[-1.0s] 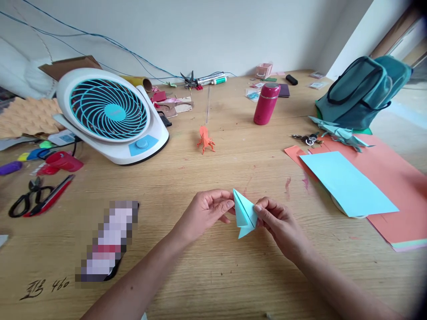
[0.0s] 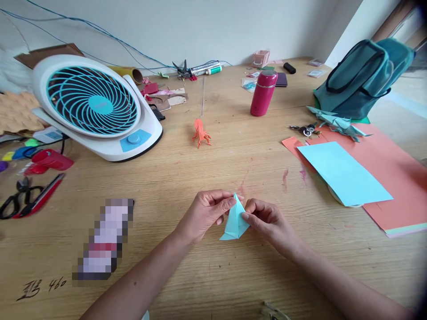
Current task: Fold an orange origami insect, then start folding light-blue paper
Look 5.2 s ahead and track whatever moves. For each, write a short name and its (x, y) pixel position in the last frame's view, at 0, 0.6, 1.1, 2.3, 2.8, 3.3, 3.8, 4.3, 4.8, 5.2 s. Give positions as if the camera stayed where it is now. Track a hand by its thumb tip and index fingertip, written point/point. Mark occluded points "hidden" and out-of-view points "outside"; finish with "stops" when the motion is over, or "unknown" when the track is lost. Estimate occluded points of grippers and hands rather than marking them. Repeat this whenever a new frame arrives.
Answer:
folded light-blue origami paper: (236, 220) (233, 221) (237, 221) (240, 222) (251, 207) (249, 211) (249, 216) (252, 217) (251, 223) (246, 223)
left hand: (241, 199)/(242, 204) (238, 201)/(235, 209) (241, 202)/(238, 211) (242, 200)/(231, 210) (244, 202)/(240, 221) (240, 212)/(231, 224) (241, 214)/(228, 224) (243, 217)/(231, 228) (243, 221)/(230, 228) (240, 215)/(228, 224)
right hand: (241, 213)/(250, 223) (238, 216)/(245, 225) (229, 224)/(240, 228) (230, 228)/(243, 232) (249, 203)/(246, 212) (245, 208)/(249, 215) (245, 210)/(246, 216) (242, 214)/(248, 219) (252, 200)/(254, 222) (250, 202)/(253, 210)

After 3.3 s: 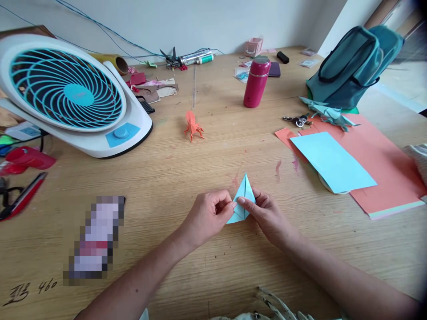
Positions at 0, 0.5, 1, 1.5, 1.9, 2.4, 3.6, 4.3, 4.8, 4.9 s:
folded light-blue origami paper: (242, 202) (243, 207) (245, 208) (245, 214) (240, 214) (236, 196) (231, 193) (226, 188) (235, 195) (232, 193)
left hand: (234, 204)/(225, 216) (235, 206)/(222, 216) (237, 209)/(225, 219) (236, 213)/(224, 219) (233, 206)/(222, 216) (225, 183)/(228, 186) (235, 194)/(228, 199) (230, 187)/(224, 194) (240, 198)/(232, 205) (238, 196)/(230, 203)
right hand: (238, 199)/(243, 206) (238, 201)/(240, 207) (235, 205)/(241, 210) (245, 192)/(248, 212) (243, 193)/(246, 201) (251, 184)/(253, 192) (230, 207)/(238, 219) (226, 213)/(236, 227) (225, 211)/(241, 224) (226, 211)/(238, 224)

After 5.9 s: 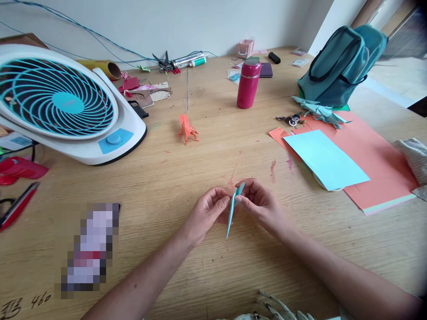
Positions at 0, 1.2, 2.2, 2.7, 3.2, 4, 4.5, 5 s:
folded light-blue origami paper: (233, 205) (238, 227) (240, 226) (236, 223) (239, 223) stops
left hand: (234, 196)/(230, 201) (229, 219)/(239, 218) (235, 227)/(240, 233) (232, 238)/(242, 232) (232, 228)/(237, 231) (233, 223)/(237, 227) (234, 222)/(236, 227) (236, 221)/(238, 225)
right hand: (235, 199)/(238, 191) (249, 221)/(242, 223) (253, 234)/(245, 231) (255, 242)/(243, 235) (253, 236)/(248, 236) (253, 223)/(253, 227) (255, 223)/(258, 230) (254, 222)/(257, 228)

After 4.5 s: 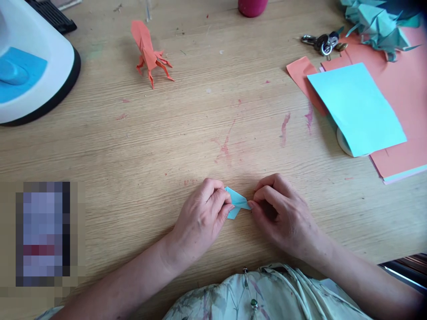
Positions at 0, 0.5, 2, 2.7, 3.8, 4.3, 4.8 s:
right hand: (254, 200)/(256, 209) (252, 198)/(255, 206) (256, 217)/(238, 208) (258, 222)/(237, 208) (261, 225)/(241, 208) (266, 227)/(249, 210) (265, 227)/(250, 211)

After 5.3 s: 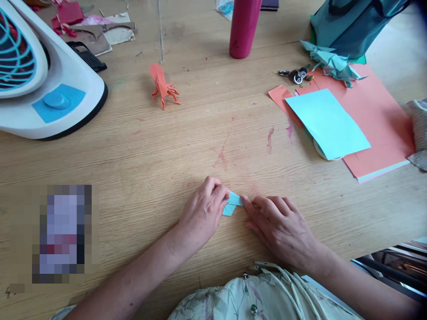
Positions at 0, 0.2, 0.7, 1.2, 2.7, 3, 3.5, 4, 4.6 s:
folded light-blue origami paper: (232, 202) (232, 202) (229, 204) (227, 198) (235, 183) (234, 190) (232, 189) (233, 190) (235, 185)
left hand: (222, 200)/(228, 200) (222, 198)/(228, 196) (224, 206)/(227, 197) (234, 201)/(227, 198) (220, 175)/(232, 166) (226, 175)/(225, 176) (226, 178)/(219, 168) (223, 181)/(226, 173) (222, 183)/(234, 181)
right hand: (249, 219)/(243, 198) (253, 218)/(250, 196) (258, 209)/(251, 194) (239, 197)/(231, 178) (232, 179)/(224, 172) (232, 185)/(220, 180) (234, 187)/(222, 177) (234, 180)/(222, 176) (238, 177)/(226, 171)

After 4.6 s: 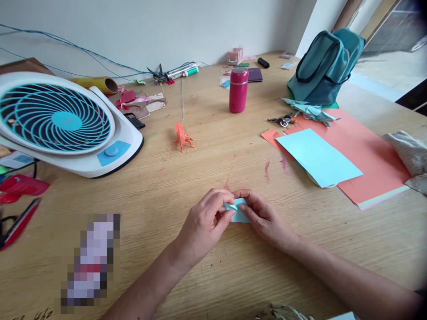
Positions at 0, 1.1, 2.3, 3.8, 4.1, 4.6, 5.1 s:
left hand: (227, 209)/(236, 207) (233, 211)/(230, 211) (230, 210)/(235, 204) (233, 211)/(231, 215) (235, 210)/(233, 212) (231, 208)/(234, 208) (230, 207)/(229, 212)

